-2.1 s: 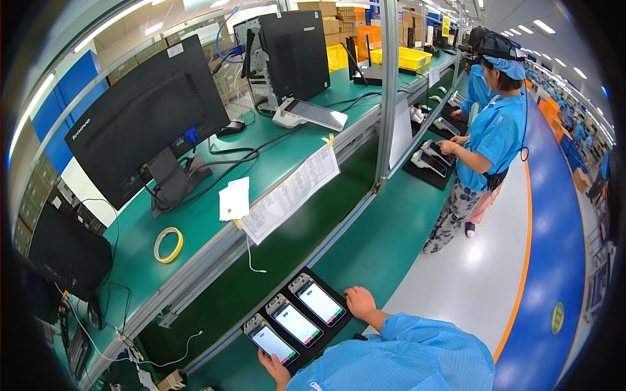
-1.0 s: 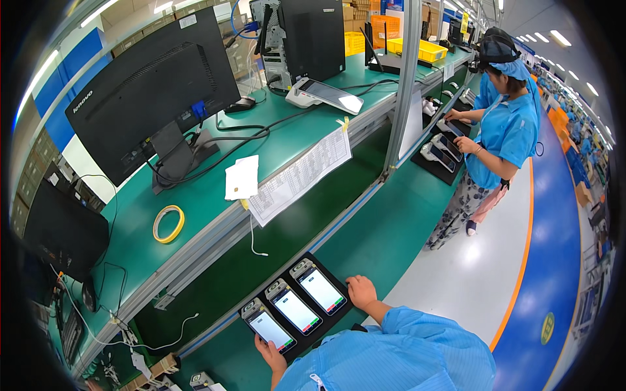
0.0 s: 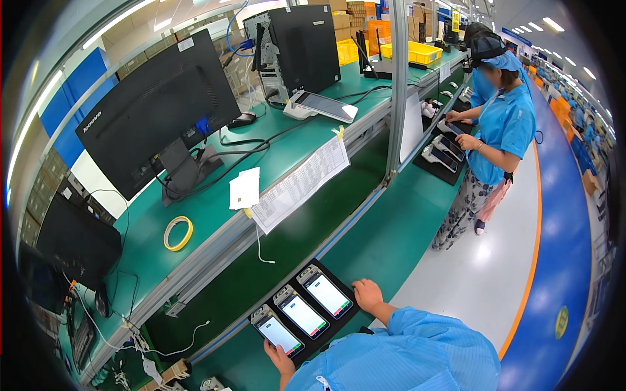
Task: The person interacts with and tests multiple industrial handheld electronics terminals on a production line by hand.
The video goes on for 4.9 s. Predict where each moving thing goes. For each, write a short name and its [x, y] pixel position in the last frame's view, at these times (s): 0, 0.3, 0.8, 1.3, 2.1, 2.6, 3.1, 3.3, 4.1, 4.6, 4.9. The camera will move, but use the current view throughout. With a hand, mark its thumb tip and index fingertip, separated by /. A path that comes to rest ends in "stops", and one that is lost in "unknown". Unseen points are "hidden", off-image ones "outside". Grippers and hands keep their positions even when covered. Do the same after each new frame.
left hand: [278, 347]/[266, 340] [278, 347]/[266, 340] [278, 346]/[267, 339] [282, 346]/[270, 339] [283, 346]/[271, 340] [283, 345]/[270, 339] [295, 348]/[272, 339] [296, 347]/[272, 339] [300, 346]/[272, 339] [285, 347]/[269, 341] [276, 347]/[266, 340]
right hand: [357, 289]/[355, 286] [357, 289]/[355, 286] [357, 289]/[355, 286] [361, 288]/[358, 285] [354, 303]/[347, 293] [353, 302]/[347, 291] [341, 314]/[335, 301] [337, 326]/[328, 320] [341, 313]/[333, 301] [365, 294]/[361, 291] [359, 297]/[354, 294]

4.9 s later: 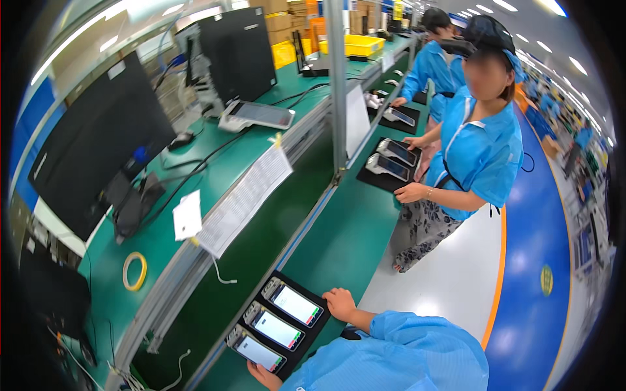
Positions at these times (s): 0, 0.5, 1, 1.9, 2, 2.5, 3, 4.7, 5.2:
left hand: [259, 363]/[249, 358] [249, 389]/outside outside [240, 383]/[237, 388] [241, 380]/[238, 385] [247, 370]/[244, 375] [256, 383]/[252, 388] [268, 386]/outside [270, 384]/[262, 388]
right hand: [330, 301]/[324, 298] [348, 292]/[338, 289] [354, 280]/[347, 276] [353, 208]/[362, 198] [353, 207]/[361, 198] [343, 255]/[342, 254] [346, 272]/[344, 270] stops

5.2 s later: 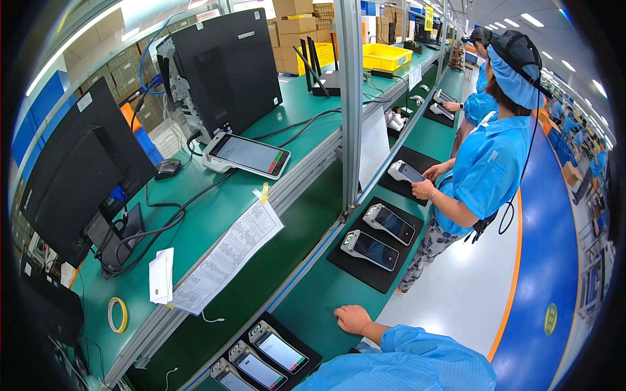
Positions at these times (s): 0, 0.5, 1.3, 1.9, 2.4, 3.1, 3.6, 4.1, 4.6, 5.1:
right hand: [340, 319]/[338, 316] [341, 318]/[340, 316] [345, 308]/[343, 301] [348, 300]/[346, 293] [348, 298]/[348, 291] [347, 299]/[348, 293] [344, 301]/[344, 296] [350, 301]/[350, 296] [349, 301]/[349, 294] [348, 297]/[348, 291]

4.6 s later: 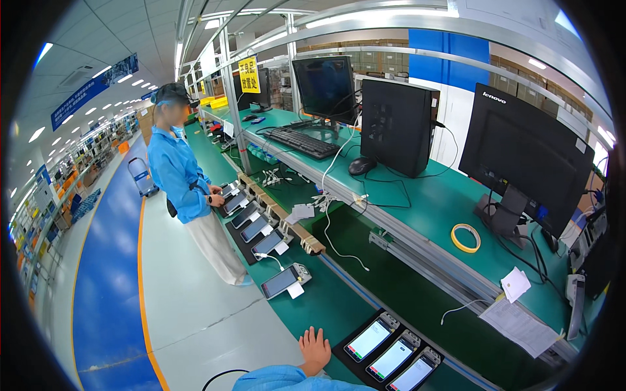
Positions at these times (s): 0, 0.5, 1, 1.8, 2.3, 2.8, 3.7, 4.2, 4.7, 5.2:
right hand: outside outside outside outside outside outside outside [423, 381]/[429, 377] [431, 369]/[430, 368] outside

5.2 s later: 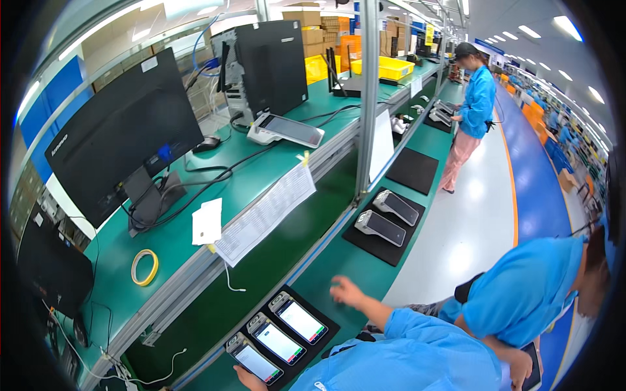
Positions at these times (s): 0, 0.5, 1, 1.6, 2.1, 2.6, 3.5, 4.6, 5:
black tray with three handheld terminals: [277, 339] [277, 339] [296, 315] [299, 309] stops
left hand: [237, 365]/[243, 359] [231, 371]/[240, 372] [255, 348]/[268, 355] [281, 347]/[271, 344] [290, 344]/[276, 340] [291, 344]/[277, 341] [304, 346]/[276, 340] [308, 349]/[275, 340] [309, 348]/[277, 339]
right hand: [333, 291]/[333, 280] [326, 308]/[328, 309] [341, 286]/[345, 290] [343, 293]/[338, 280] [338, 322]/[327, 316] [342, 302]/[335, 292] [344, 312]/[346, 282] stops

